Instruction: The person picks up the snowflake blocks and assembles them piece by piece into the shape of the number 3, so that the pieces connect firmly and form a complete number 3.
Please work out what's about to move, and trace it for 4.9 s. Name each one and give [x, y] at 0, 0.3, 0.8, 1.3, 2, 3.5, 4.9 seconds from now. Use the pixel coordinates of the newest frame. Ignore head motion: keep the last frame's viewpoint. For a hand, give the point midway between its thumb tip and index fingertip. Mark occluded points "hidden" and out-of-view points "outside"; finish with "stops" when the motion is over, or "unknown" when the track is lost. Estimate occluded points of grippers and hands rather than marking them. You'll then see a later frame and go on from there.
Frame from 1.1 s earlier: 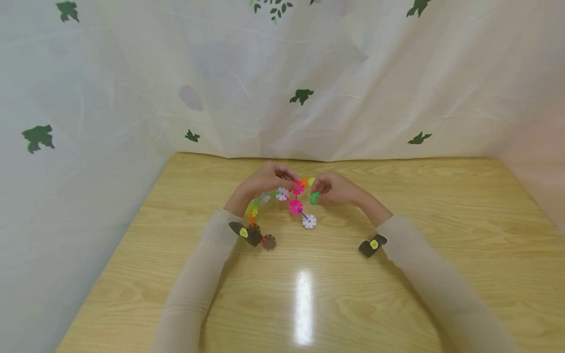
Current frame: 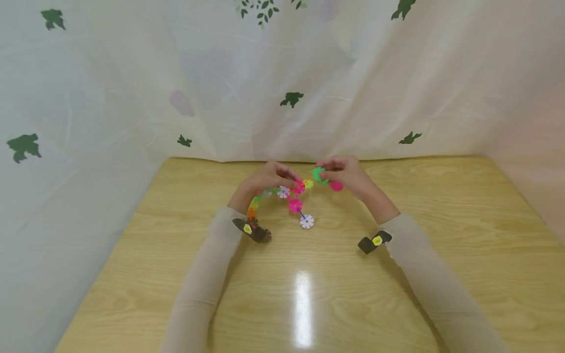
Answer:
multicolored snowflake block assembly: [283, 192] [284, 193] [285, 193] [286, 193] [286, 193] [289, 192] [288, 209]
green snowflake block: [319, 175] [316, 175] [316, 176] [316, 176] [316, 178] [314, 168] [304, 179]

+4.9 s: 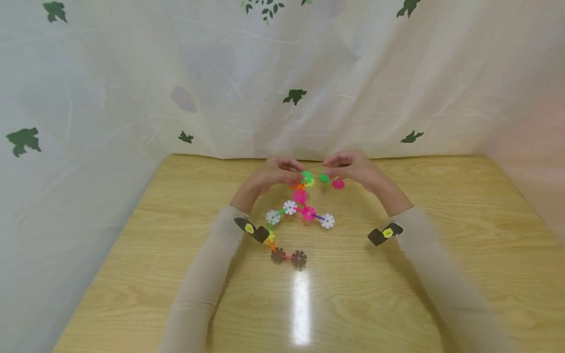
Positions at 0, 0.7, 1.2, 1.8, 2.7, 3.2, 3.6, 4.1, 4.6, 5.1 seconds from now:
pink snowflake block: [338, 183] [338, 183] [337, 183] [338, 186] [320, 177] [317, 174] stops
right hand: [326, 169] [338, 184] [337, 184] [338, 186] [320, 175] [317, 174] stops

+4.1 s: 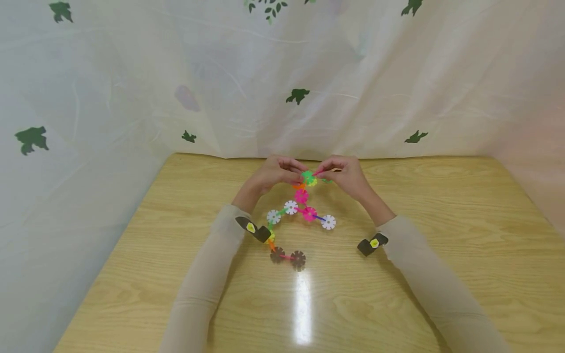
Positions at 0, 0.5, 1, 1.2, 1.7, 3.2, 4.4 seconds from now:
right hand: [317, 173] [318, 174] [317, 173] [317, 174] [322, 166] [328, 177] [330, 181]

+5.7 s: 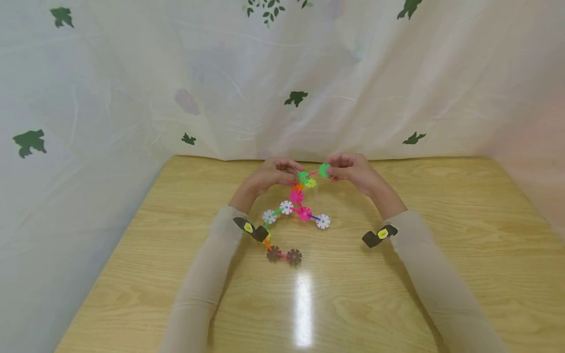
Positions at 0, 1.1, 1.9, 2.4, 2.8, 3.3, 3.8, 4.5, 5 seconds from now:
multicolored snowflake block assembly: [286, 208] [285, 209] [285, 209] [283, 207] [285, 206] [287, 209] [288, 222] [290, 230] [291, 225]
orange snowflake block: [298, 187] [299, 190] [299, 189] [298, 189] [299, 186] [300, 187] [298, 199] [295, 206] [293, 202]
green snowflake block: [303, 177] [306, 181] [306, 179] [305, 180] [306, 178] [306, 177] [299, 191] [295, 196] [291, 192]
pink snowflake block: [313, 174] [315, 177] [314, 177] [313, 178] [314, 175] [314, 174] [306, 185] [302, 188] [297, 184]
green snowflake block: [325, 171] [323, 174] [322, 175] [320, 175] [321, 173] [321, 171] [314, 180] [310, 181] [303, 175]
right hand: [326, 168] [324, 170] [325, 171] [324, 171] [324, 169] [323, 168] [317, 174] stops

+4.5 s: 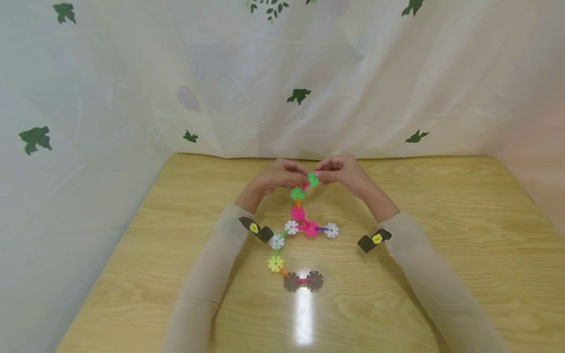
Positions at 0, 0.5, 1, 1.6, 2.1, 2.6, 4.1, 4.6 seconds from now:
right hand: [318, 172] [319, 175] [316, 180] [315, 183] [319, 188] [320, 178] stops

